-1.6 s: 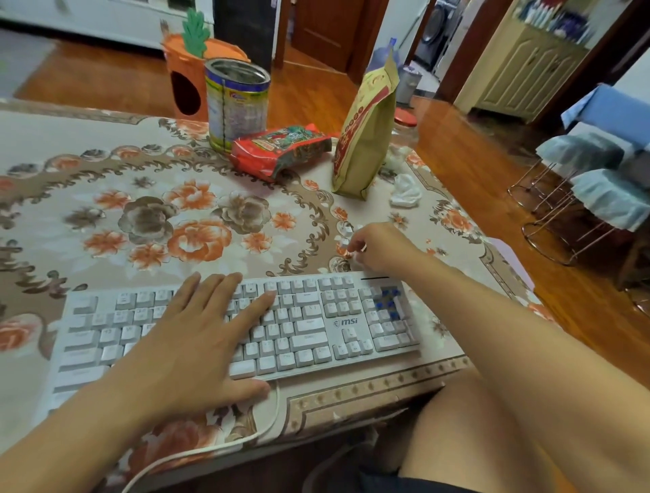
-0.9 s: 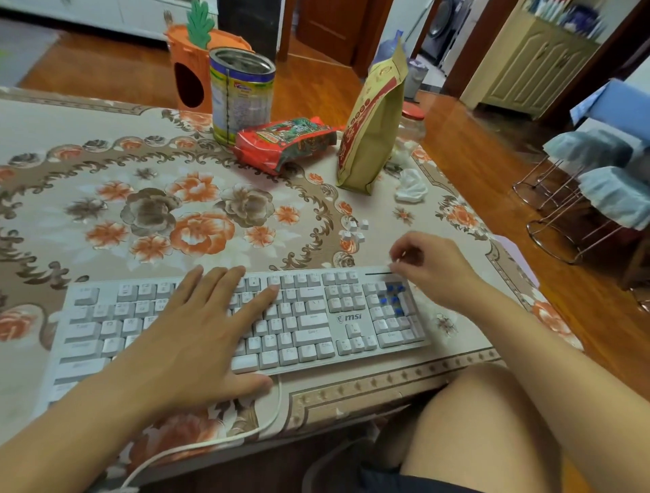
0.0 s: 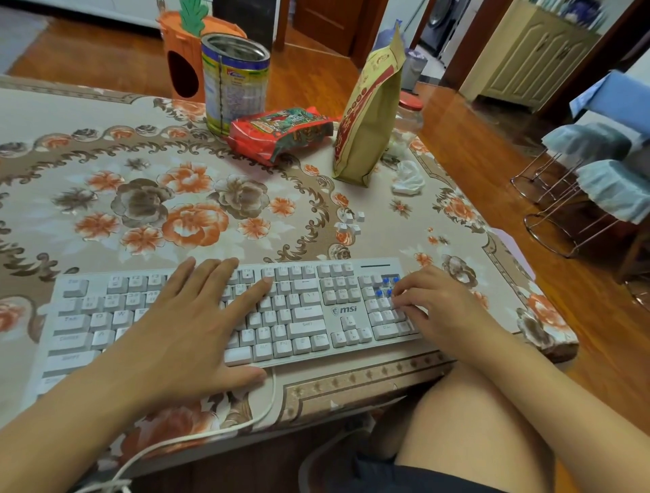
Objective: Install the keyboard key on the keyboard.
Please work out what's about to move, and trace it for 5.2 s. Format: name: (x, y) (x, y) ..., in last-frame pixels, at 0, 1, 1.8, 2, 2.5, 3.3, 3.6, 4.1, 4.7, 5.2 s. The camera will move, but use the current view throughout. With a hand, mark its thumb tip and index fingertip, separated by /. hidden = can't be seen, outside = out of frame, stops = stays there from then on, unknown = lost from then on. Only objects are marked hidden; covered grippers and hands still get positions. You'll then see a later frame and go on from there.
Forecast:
white keycap: (340, 226) (340, 226) (343, 218) (378, 256) (388, 279) (381, 289) (379, 292) (386, 291) (377, 289) (377, 289)
white keycap: (355, 228) (355, 228) (355, 228) (355, 228) (355, 228) (355, 228) (355, 228) (355, 228) (352, 234) (397, 272)
right hand: (403, 308)/(393, 307) (445, 263)/(412, 263) (344, 221)/(338, 218) (377, 260)/(368, 255) (391, 287)/(381, 262) (394, 295)/(377, 293) (399, 296)/(381, 297) (405, 287)/(382, 294) (359, 236)/(350, 237) (403, 281)/(393, 249)

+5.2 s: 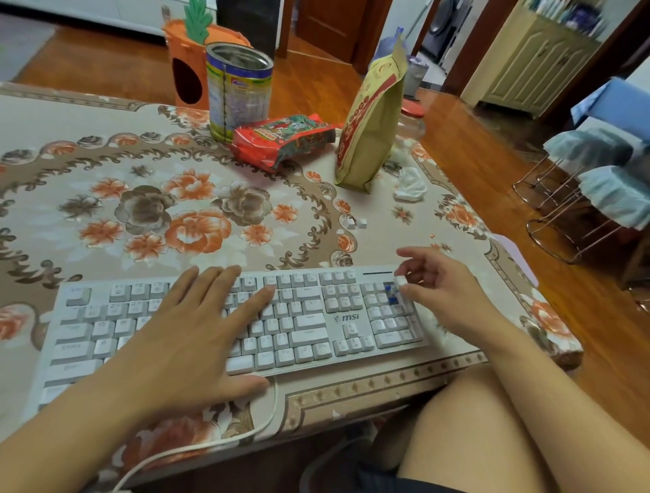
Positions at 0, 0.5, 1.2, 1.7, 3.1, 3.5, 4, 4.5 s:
white keycap: (400, 281) (398, 293) (394, 297) stops
white keycap: (350, 223) (350, 223) (350, 223) (350, 223) (350, 223) (352, 217) (400, 279) (389, 284)
right hand: (406, 289)/(396, 258) (398, 298)/(395, 290) (394, 302)/(390, 301) (394, 292)/(388, 280) (357, 226)/(348, 216) (355, 220)/(349, 218) (403, 283)/(395, 258) (393, 287)/(391, 273)

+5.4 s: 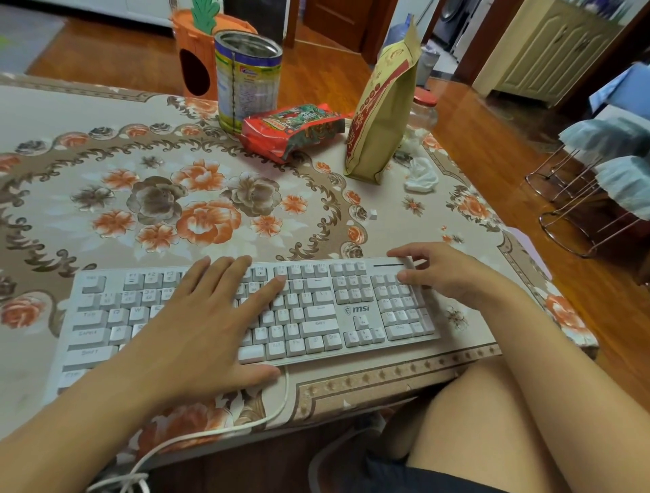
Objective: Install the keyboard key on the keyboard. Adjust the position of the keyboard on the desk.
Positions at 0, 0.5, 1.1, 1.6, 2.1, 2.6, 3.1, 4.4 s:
white MSI keyboard: (247, 316) (247, 316) (247, 316) (247, 316) (247, 316) (247, 316) (247, 316) (266, 319)
white keycap: (373, 213) (373, 213) (371, 213) (406, 258) (421, 260) (408, 274) (410, 276) hidden
left hand: (284, 368)/(279, 276) (284, 368)/(275, 281) (283, 367)/(275, 277) (282, 367)/(277, 278) (282, 366)/(275, 278) (283, 366)/(275, 278) (282, 367)/(275, 280) (245, 373)/(231, 300)
right hand: (396, 276)/(386, 253) (394, 275)/(388, 260) (369, 214)/(369, 211) (401, 268)/(395, 250) (426, 259)/(418, 255) (409, 273)/(403, 271) (407, 277)/(413, 273) (379, 296)/(402, 262)

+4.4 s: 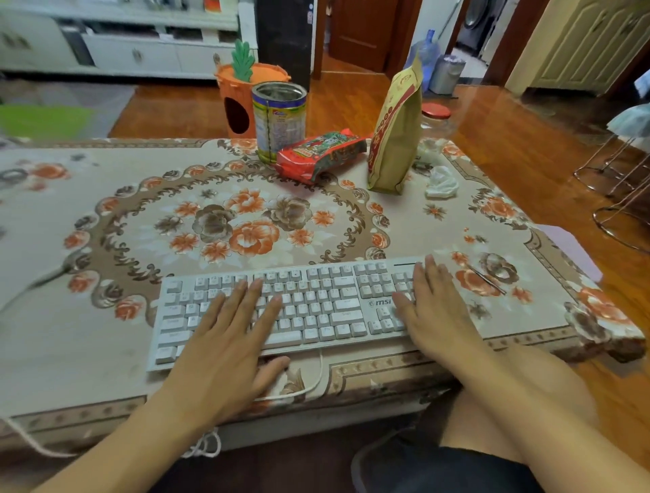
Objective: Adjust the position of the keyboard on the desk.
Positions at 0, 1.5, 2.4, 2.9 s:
white MSI keyboard: (300, 308) (311, 310) (314, 308) (309, 305)
left hand: (286, 355)/(272, 297) (269, 343)/(239, 305) (263, 342)/(242, 298) (173, 313)/(169, 289)
right hand: (397, 290)/(419, 261) (357, 328)/(367, 302) (267, 319)/(274, 305) (426, 264)/(430, 268)

